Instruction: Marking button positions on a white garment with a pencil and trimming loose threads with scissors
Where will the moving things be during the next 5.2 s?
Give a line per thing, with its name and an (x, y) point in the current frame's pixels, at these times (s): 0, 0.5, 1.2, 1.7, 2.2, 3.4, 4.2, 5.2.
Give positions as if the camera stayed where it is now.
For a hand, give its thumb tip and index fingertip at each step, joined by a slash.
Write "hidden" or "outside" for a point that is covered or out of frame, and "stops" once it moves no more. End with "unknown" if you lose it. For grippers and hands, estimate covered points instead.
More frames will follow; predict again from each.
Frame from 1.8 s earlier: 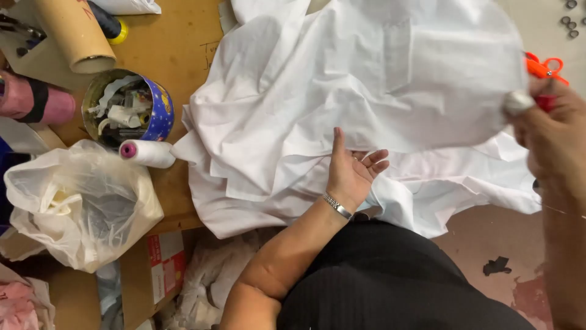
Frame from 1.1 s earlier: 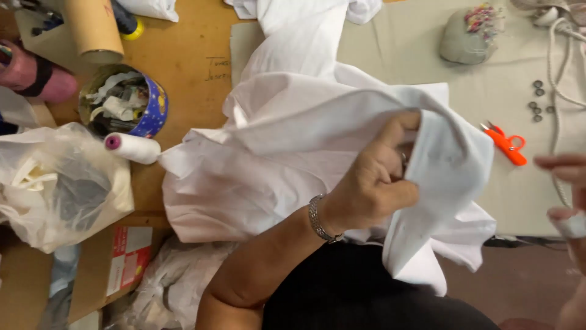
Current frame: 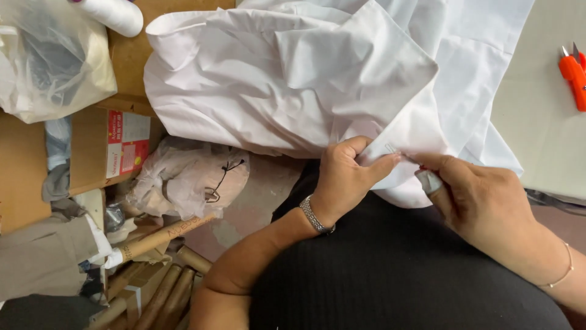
white shirt: (334, 87) (337, 86) (334, 83) (333, 84) (326, 82) (323, 87) (372, 52) (399, 72)
red seam ripper: hidden hidden hidden (407, 162) (407, 160) (501, 145) outside (485, 136)
left hand: (398, 158)/(356, 170) (394, 154)/(364, 167) (386, 144)/(361, 158) (393, 153)/(354, 167) (395, 159)/(363, 170) (381, 154)/(376, 157) (473, 57)/(476, 46) (487, 110)/(482, 104)
right hand: (430, 177)/(419, 155) (437, 171)/(413, 152) (421, 164)/(400, 144) (426, 169)/(405, 149) (422, 169)/(411, 151) (499, 144)/(499, 141) outside (484, 150)/(471, 144)

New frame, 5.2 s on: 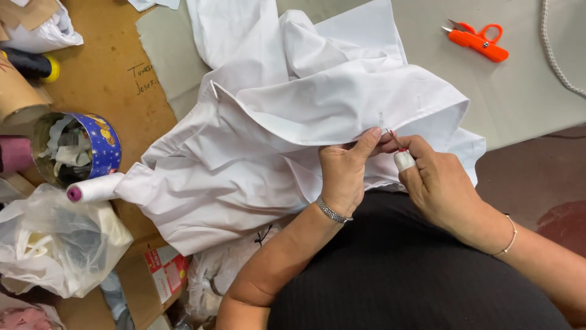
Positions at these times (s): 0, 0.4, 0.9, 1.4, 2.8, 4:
red seam ripper: (400, 147) (398, 145) (397, 147) (391, 150) (393, 154) (553, 32)
orange thread snips: (478, 42) (478, 42) (478, 42) (478, 42) (478, 42) (464, 37)
left hand: (383, 130)/(379, 126) (384, 131)/(380, 126) (381, 133)/(372, 122) (388, 139)/(378, 130) (389, 142)/(391, 169) (378, 126)/(378, 127)
right hand: (404, 159)/(396, 156) (404, 161)/(393, 156) (398, 160)/(390, 155) (392, 165)/(378, 161) (403, 159)/(387, 182) (470, 58)/(481, 22)

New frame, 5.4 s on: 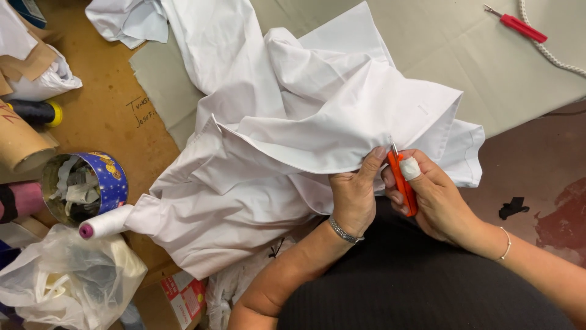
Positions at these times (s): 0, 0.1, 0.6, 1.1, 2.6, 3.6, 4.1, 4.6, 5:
white shirt: (302, 154) (302, 154) (302, 154) (301, 154) (278, 155) (264, 191) (262, 191) (252, 194) (252, 190)
red seam ripper: (520, 26) (520, 26) (520, 26) (520, 26) (520, 26) hidden hidden hidden (360, 211)
orange thread snips: (402, 181) (402, 180) (401, 179) (402, 178) (461, 63) stops
left hand: (378, 140)/(381, 148) (385, 149)/(387, 157) (387, 148)/(389, 157) (388, 151)/(386, 151) (321, 134)/(303, 127) (339, 204)/(340, 195) (347, 208)/(348, 208) (340, 202)/(316, 229) (337, 200)/(328, 216)
right hand: (405, 160)/(388, 163) (404, 158)/(392, 164) (399, 158)/(394, 164) (400, 155)/(393, 163) (414, 130)/(414, 136) unknown

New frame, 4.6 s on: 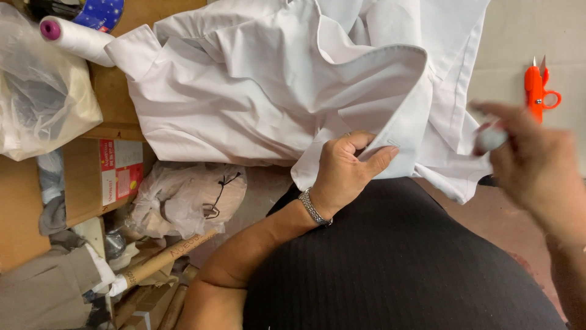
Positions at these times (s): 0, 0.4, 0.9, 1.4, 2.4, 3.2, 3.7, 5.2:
white shirt: (307, 92) (305, 90) (310, 89) (311, 90) (309, 91) (314, 85) (372, 78) (357, 88)
red seam ripper: hidden (417, 167) (416, 166) (416, 167) (407, 163) (475, 164) outside (481, 139)
left hand: (395, 149)/(353, 163) (390, 147)/(369, 158) (390, 147)/(375, 156) (391, 148)/(379, 151) (399, 162)/(376, 170) (407, 152)/(391, 154) (463, 126)/(470, 110) (465, 128)/(458, 114)
right hand: (504, 142)/(490, 102) (447, 173)/(415, 145) (445, 174)/(414, 147) (445, 178)/(414, 150) (417, 168)/(408, 160) (431, 184)/(449, 167) (519, 170)/outside (475, 151)/(450, 146)

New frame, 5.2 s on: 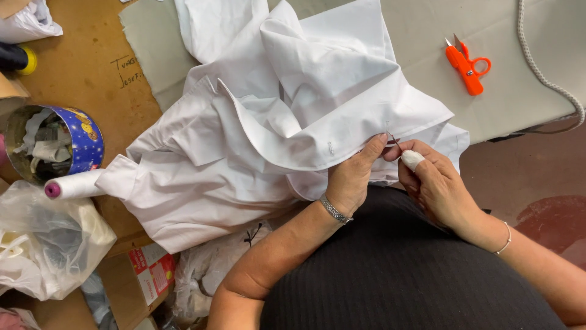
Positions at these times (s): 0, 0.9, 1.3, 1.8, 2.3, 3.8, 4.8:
red seam ripper: (400, 148) (400, 150) (401, 165) (397, 160) (399, 157) (521, 51) (521, 51)
orange thread snips: (465, 69) (465, 69) (465, 69) (465, 69) (465, 69) (462, 129) (410, 171)
left hand: (390, 139)/(382, 127) (396, 140)/(391, 133) (397, 145)/(391, 140) (393, 151)/(389, 171) (393, 150)/(388, 156) (382, 130)/(375, 113) (394, 138)/(393, 133)
right hand: (406, 156)/(387, 158) (407, 155)/(390, 163) (406, 164)/(383, 180) (405, 165)/(391, 183) (406, 160)/(392, 182) (471, 125)/(445, 105) (411, 152)/(394, 151)

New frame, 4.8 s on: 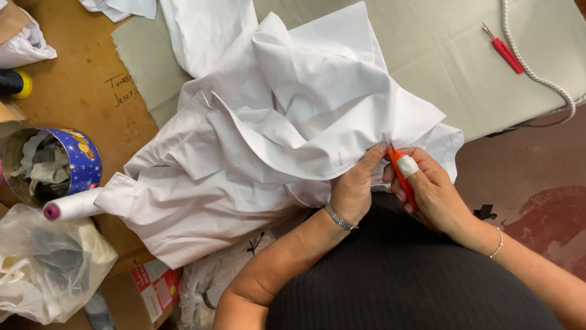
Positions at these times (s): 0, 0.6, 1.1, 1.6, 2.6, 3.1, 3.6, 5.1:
white shirt: (284, 151) (284, 150) (281, 149) (268, 150) (270, 146) (266, 149) (267, 147) (146, 219)
red seam ripper: (505, 52) (505, 52) (505, 52) (505, 52) (505, 52) (505, 52) (482, 57) outside
orange thread snips: (402, 176) (402, 174) (432, 183) (421, 169) outside outside outside hidden
left hand: (385, 144)/(384, 139) (391, 148)/(382, 138) (378, 150)/(374, 136) (356, 153)/(364, 140) (268, 214)/(271, 205) (231, 238)/(239, 232) (241, 225)/(245, 219) outside
right hand: (403, 157)/(386, 156) (403, 155)/(393, 160) (405, 193)/(422, 179) (422, 147)/(412, 152) (449, 29)/outside unknown

